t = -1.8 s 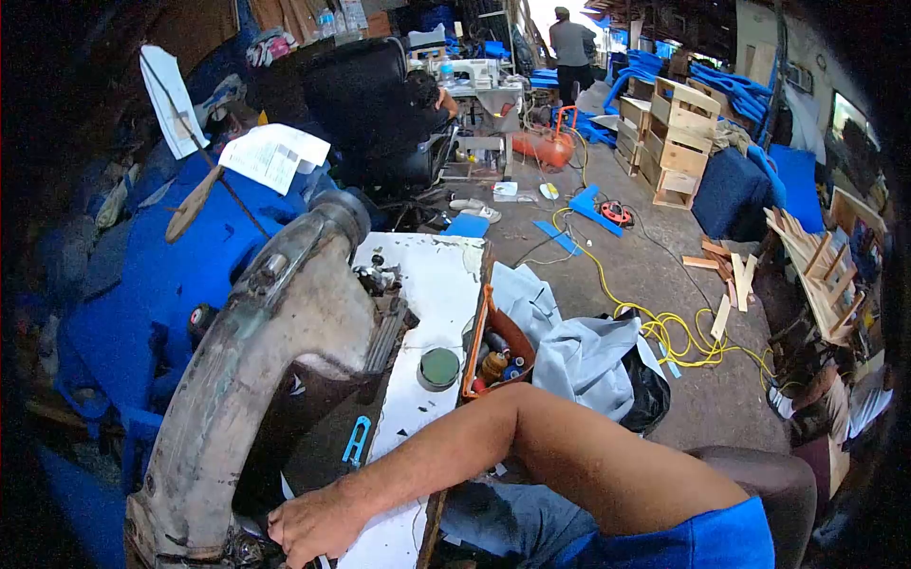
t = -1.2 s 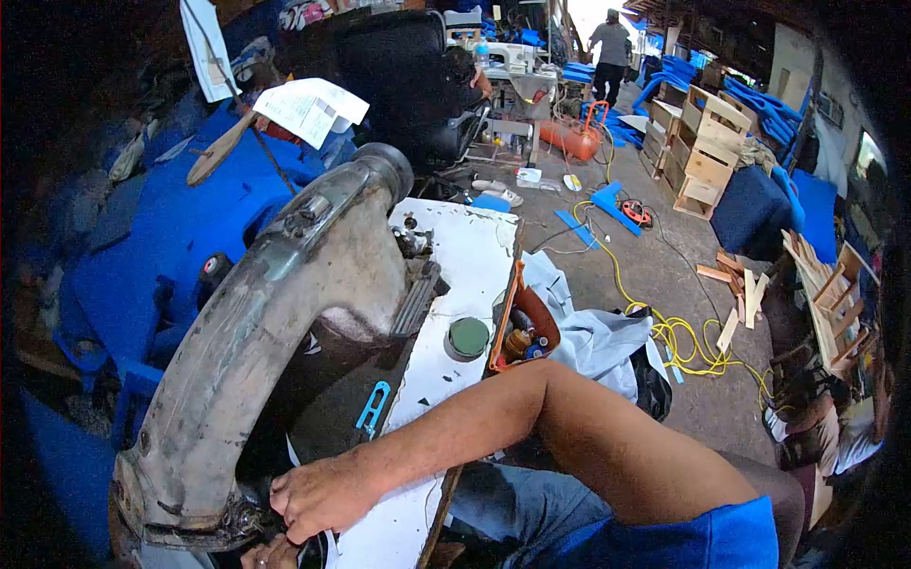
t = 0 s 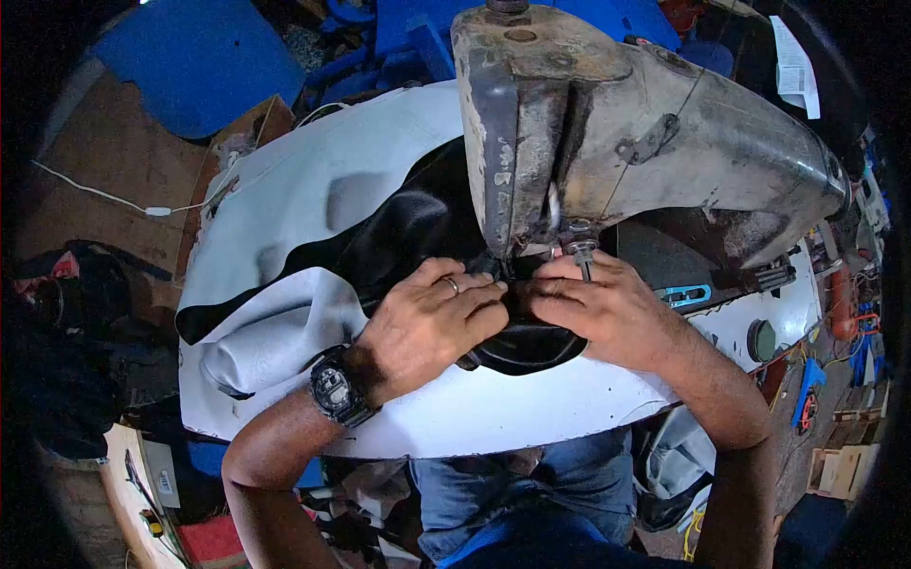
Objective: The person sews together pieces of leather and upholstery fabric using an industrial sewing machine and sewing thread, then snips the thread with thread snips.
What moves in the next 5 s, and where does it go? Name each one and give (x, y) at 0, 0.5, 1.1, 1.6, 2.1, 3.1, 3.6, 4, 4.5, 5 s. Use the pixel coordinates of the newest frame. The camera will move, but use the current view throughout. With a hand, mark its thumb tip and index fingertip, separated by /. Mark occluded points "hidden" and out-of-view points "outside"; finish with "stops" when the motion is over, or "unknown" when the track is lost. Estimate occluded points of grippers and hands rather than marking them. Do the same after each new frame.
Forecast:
black leather piece with white backing: (399, 253) (397, 250) (394, 256) (395, 260) (391, 249) (392, 254) (395, 255) (393, 255) (394, 267) (392, 287)
left hand: (480, 325)/(491, 311) (482, 315)/(490, 303) (481, 330)/(494, 314) (489, 331)/(499, 312) (467, 315)/(493, 295) (484, 325)/(494, 313) (483, 325)/(494, 311) (484, 322)/(495, 304) (499, 333)/(510, 311) (506, 347)/(519, 322)
right hand: (558, 322)/(535, 306) (558, 310)/(536, 294) (564, 319)/(544, 307) (566, 319)/(549, 301) (566, 329)/(540, 307) (571, 325)/(544, 304) (571, 324)/(542, 302) (574, 313)/(543, 294) (573, 322)/(550, 303) (585, 316)/(556, 297)

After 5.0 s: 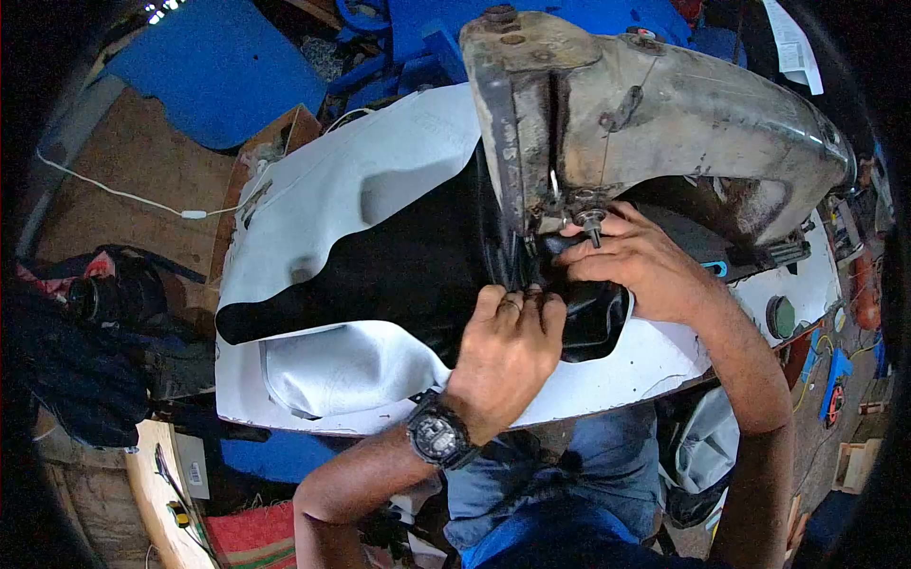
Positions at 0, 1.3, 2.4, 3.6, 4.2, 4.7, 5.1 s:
black leather piece with white backing: (424, 270) (423, 267) (492, 376) (501, 393) (598, 371) (519, 378) (511, 372)
left hand: (531, 323)/(542, 298) (552, 309)/(552, 278) (483, 388)/(486, 351) (409, 363)/(400, 329) (518, 354)/(527, 303) (558, 438)/(566, 376) (554, 429)/(561, 386)
right hand: (605, 293)/(576, 275) (618, 245)/(581, 241) (579, 455)/(565, 429) (613, 463)/(596, 454) (652, 503)/(597, 489) (633, 457)/(657, 430) (777, 362)/(796, 333)

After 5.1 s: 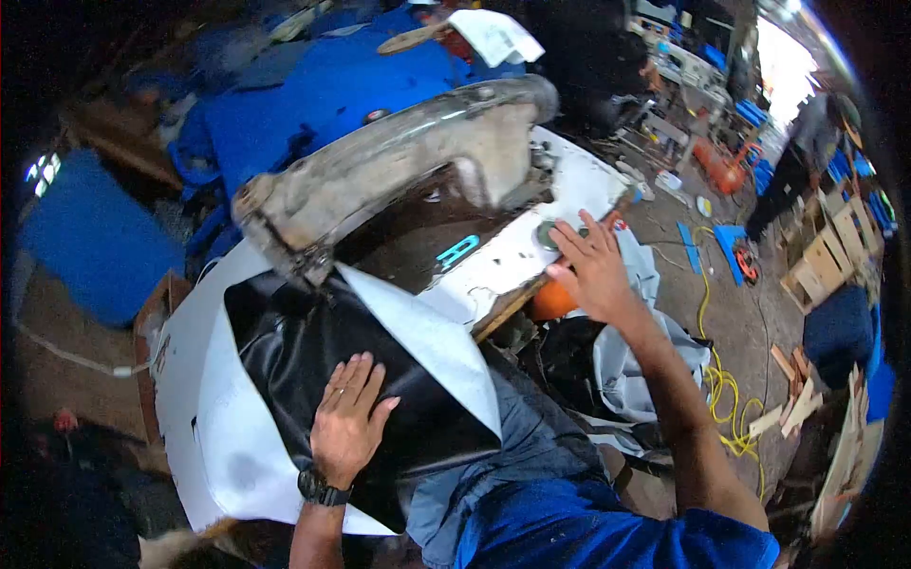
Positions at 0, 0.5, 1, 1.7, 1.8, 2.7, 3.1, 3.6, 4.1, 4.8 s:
black leather piece with white backing: (339, 373) (307, 374) (309, 383) (307, 367) (305, 363) (301, 353) (295, 356) (299, 357) (311, 365) (285, 380)
left hand: (394, 401)/(378, 369) (392, 405)/(377, 380) (381, 413)/(369, 387) (371, 413)/(373, 386) (369, 412)/(371, 385) (349, 391)/(352, 371) (349, 394)/(352, 368) (344, 374)/(346, 353) (332, 350)/(333, 333) (341, 364)/(332, 333)
right hand: (557, 264)/(560, 234) (366, 385)/(352, 344) (419, 418)/(387, 378) (427, 389)/(400, 369) (425, 390)/(399, 368) (394, 376)/(379, 352) (397, 374)/(381, 351) (384, 355)/(376, 335) (368, 329)/(363, 314) (452, 415)/(409, 401)

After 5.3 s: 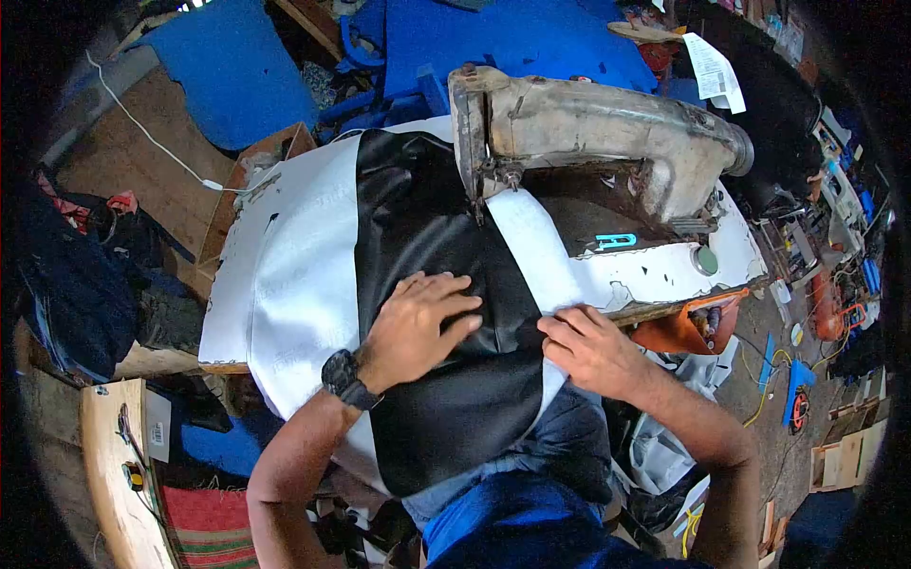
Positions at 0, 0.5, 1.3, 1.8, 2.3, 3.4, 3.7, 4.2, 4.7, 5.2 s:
black leather piece with white backing: (424, 270) (422, 266) (435, 251) (422, 258) (411, 266) (419, 254) (419, 251) (418, 246) (415, 238) (415, 229)
left hand: (474, 334)/(475, 290) (478, 369)/(481, 303) (474, 345)/(494, 306) (463, 345)/(492, 321) (464, 350)/(492, 322) (454, 350)/(483, 328) (453, 345)/(480, 322) (454, 326)/(479, 299) (457, 303)/(480, 270) (459, 275)/(478, 248)
right hand: (558, 357)/(551, 344) (558, 330)/(540, 309) (574, 350)/(553, 313) (692, 280)/(702, 248) (477, 279)/(485, 235) (555, 330)/(534, 316) (557, 325)/(534, 310) (552, 307)/(530, 291) (552, 289)/(526, 269) (548, 271)/(520, 247)

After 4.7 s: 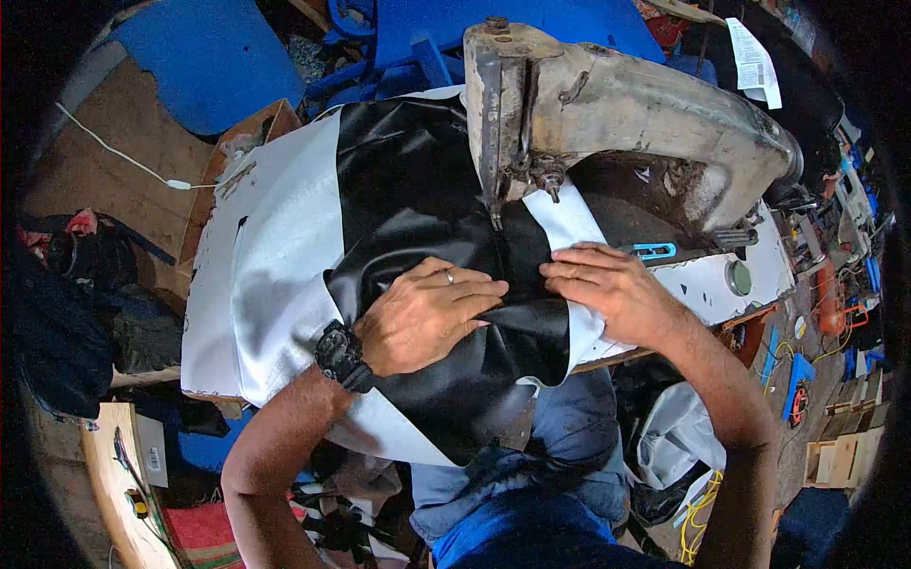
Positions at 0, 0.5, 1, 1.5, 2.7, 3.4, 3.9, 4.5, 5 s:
black leather piece with white backing: (416, 249) (415, 237) (413, 235) (388, 301) (413, 254) (417, 212) (418, 221) (423, 223) (416, 225)
left hand: (470, 332)/(500, 295) (472, 296)/(497, 263) (469, 271)/(491, 242) (529, 421)/(518, 355) (419, 363)/(434, 315) (469, 340)/(483, 300) (475, 349)/(495, 320) (474, 339)/(483, 313) (470, 331)/(477, 311)
right hand: (583, 310)/(555, 289) (578, 288)/(547, 260) (566, 280)/(541, 242) (547, 346)/(541, 331) (574, 327)/(562, 299) (564, 306)/(534, 282) (554, 335)/(499, 265) (569, 342)/(529, 310) (571, 334)/(527, 301)

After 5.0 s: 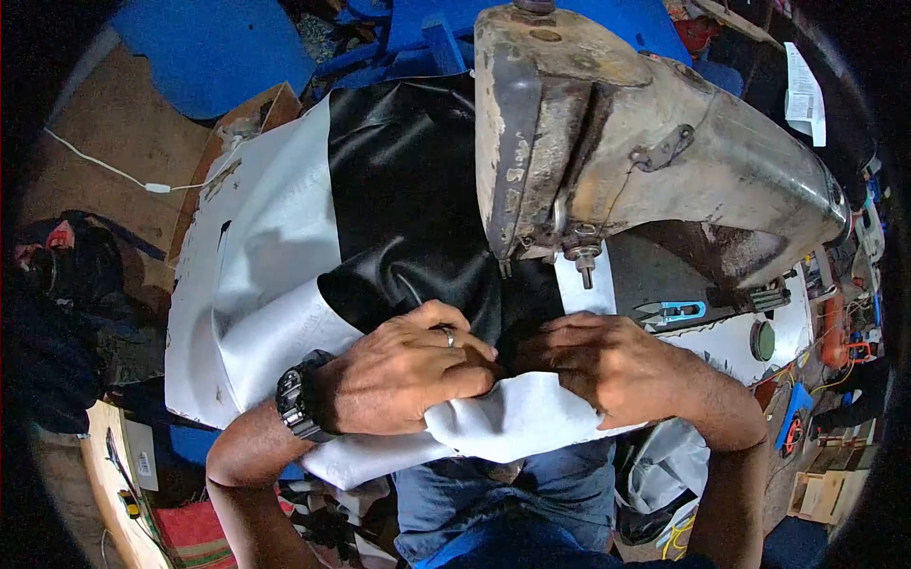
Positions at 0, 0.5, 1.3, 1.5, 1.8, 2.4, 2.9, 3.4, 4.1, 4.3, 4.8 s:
black leather piece with white backing: (406, 270) (399, 258) (390, 246) (391, 243) (401, 253) (394, 246) (396, 241) (397, 240) (389, 237) stops
left hand: (462, 406)/(472, 385) (464, 377)/(478, 356) (473, 368)/(489, 335) (467, 358)/(477, 330) (452, 409)/(453, 401) (465, 384)/(470, 360) (464, 367)/(475, 348) (466, 359)/(475, 351) (473, 331)/(481, 325) (472, 320)/(488, 314) (476, 342)/(479, 335)
right hand: (577, 410)/(532, 372) (574, 375)/(537, 341) (558, 374)/(536, 345) (563, 383)/(542, 347) (565, 390)/(548, 371) (555, 374)/(531, 349) (559, 369)/(536, 345) (558, 375)/(536, 351) (558, 346)/(540, 321) (556, 344)/(537, 315) (552, 359)/(523, 330)

